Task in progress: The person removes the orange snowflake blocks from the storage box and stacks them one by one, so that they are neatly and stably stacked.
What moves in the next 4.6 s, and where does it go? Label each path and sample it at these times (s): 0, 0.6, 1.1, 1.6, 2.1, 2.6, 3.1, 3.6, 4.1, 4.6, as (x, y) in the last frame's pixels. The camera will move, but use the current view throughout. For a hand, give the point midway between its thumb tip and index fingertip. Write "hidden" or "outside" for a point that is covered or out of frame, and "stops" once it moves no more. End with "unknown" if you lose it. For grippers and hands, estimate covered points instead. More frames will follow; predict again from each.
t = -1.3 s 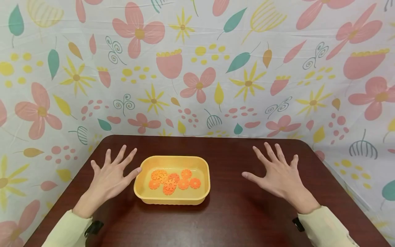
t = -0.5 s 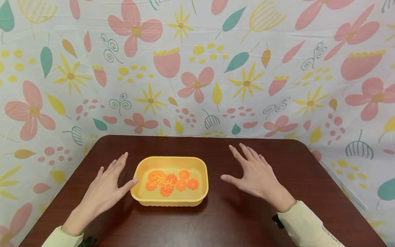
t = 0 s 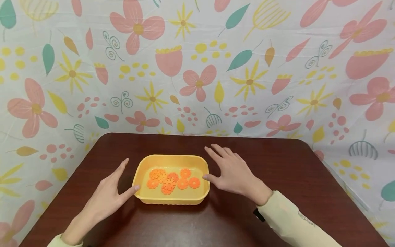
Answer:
left hand: (140, 172) (145, 179) stops
right hand: (210, 162) (186, 171) (178, 179) (177, 183) stops

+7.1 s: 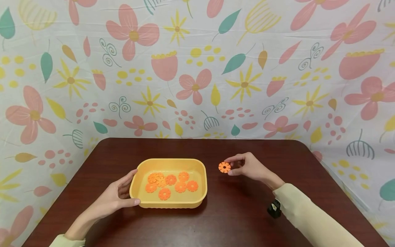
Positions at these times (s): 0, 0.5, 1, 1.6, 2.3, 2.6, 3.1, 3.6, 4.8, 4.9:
orange snowflake block: (225, 167) (234, 173) (236, 176) stops
right hand: (233, 168) (242, 174) (245, 176) (246, 176) (246, 178) (246, 178) (246, 178) (239, 171) (193, 178) (190, 179)

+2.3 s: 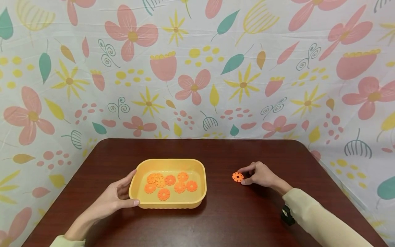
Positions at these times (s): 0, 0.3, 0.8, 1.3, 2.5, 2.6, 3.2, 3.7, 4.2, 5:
right hand: (246, 178) (246, 178) (245, 177) (238, 171) (192, 179) (189, 180) (178, 185) (174, 189) (173, 193) (171, 195)

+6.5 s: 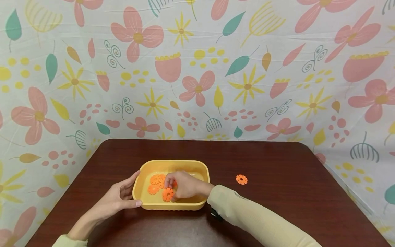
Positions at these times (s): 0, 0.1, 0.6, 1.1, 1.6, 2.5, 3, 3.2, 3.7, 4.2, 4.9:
orange snowflake block: (169, 194) (168, 195) (168, 195) (169, 194) (169, 192) (174, 183) (186, 178) (194, 175) (220, 173) (241, 177) (242, 179)
right hand: (176, 196) (176, 196) (175, 196) (175, 196) (175, 194) (181, 183) (192, 178) (201, 176) (227, 173) (248, 176) (249, 178)

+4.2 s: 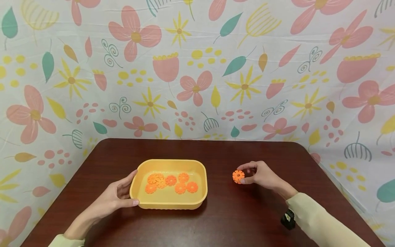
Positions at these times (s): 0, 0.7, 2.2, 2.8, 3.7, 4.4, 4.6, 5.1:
right hand: (245, 175) (246, 178) (245, 179) (244, 178) (211, 181) (193, 183) (191, 184) (185, 189)

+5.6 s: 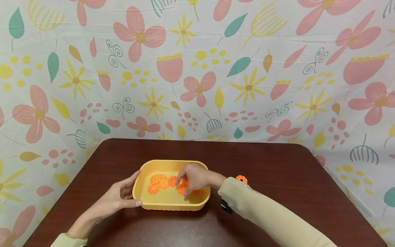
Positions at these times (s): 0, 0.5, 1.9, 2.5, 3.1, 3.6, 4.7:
orange snowflake block: (183, 189) (183, 190) (175, 194) (174, 194) (175, 192) (177, 187) (204, 176)
right hand: (187, 192) (188, 191) (183, 195) (182, 196) (182, 193) (184, 187) (211, 177)

